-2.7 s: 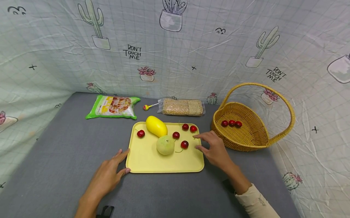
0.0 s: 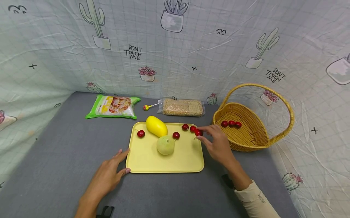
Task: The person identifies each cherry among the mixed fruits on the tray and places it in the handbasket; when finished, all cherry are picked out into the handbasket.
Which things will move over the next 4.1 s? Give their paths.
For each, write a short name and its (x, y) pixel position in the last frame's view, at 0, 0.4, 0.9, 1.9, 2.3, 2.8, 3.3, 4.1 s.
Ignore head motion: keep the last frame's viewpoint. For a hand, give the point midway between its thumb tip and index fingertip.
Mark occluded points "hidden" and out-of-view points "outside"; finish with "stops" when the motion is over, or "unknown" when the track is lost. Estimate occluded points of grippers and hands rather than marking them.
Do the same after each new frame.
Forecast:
red cherry: (199, 133) (207, 128) (215, 125) (230, 122) (234, 122) (237, 121) (235, 122) (232, 127)
right hand: (196, 134) (205, 129) (213, 126) (230, 122) (233, 121) (235, 120) (234, 121) (232, 127)

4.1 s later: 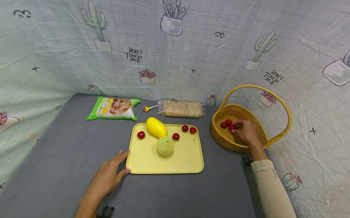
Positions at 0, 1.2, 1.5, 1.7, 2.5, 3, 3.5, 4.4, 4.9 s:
right hand: (231, 128) (234, 119) (231, 119) (226, 119) (203, 127) (190, 134) (181, 139) (176, 140) (179, 142)

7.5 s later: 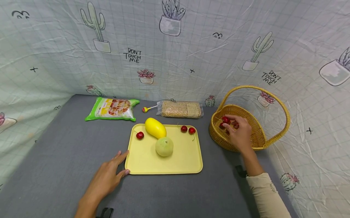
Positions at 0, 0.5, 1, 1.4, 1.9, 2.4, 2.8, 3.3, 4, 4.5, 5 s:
red cherry: (226, 120) (234, 118) (239, 115) (240, 114) (237, 115) (236, 119) (236, 121) (233, 123) stops
right hand: (224, 120) (232, 117) (238, 115) (238, 113) (235, 115) (235, 119) (234, 120) (233, 123) (236, 115) (240, 109) (225, 112)

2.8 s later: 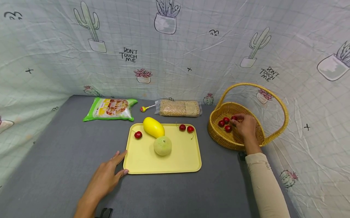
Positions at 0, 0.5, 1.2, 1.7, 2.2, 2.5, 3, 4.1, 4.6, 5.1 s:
right hand: (233, 118) (231, 120) (235, 113) (238, 107) (223, 110) (209, 114) (182, 125) (144, 138) (137, 137) (135, 137)

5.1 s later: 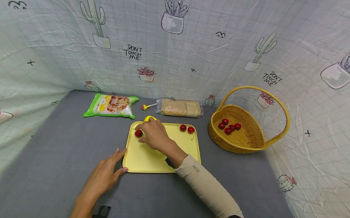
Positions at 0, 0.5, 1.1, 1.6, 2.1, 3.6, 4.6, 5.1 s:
red cherry: (138, 133) (138, 133) (137, 138) (138, 141) (138, 142) (156, 128) (183, 125) (194, 126)
right hand: (135, 136) (135, 135) (135, 140) (135, 144) (135, 145) (154, 130) (181, 125) (193, 127)

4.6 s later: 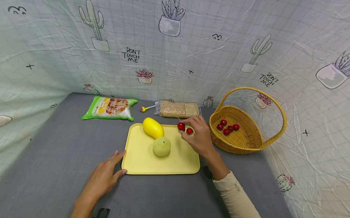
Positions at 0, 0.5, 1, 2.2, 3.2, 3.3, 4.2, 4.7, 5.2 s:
red cherry: (181, 126) (192, 127) (206, 127) (230, 126) (239, 125) (239, 125) (237, 133) stops
right hand: (179, 127) (191, 128) (205, 128) (230, 127) (239, 125) (239, 126) (236, 134) (235, 128) (237, 122)

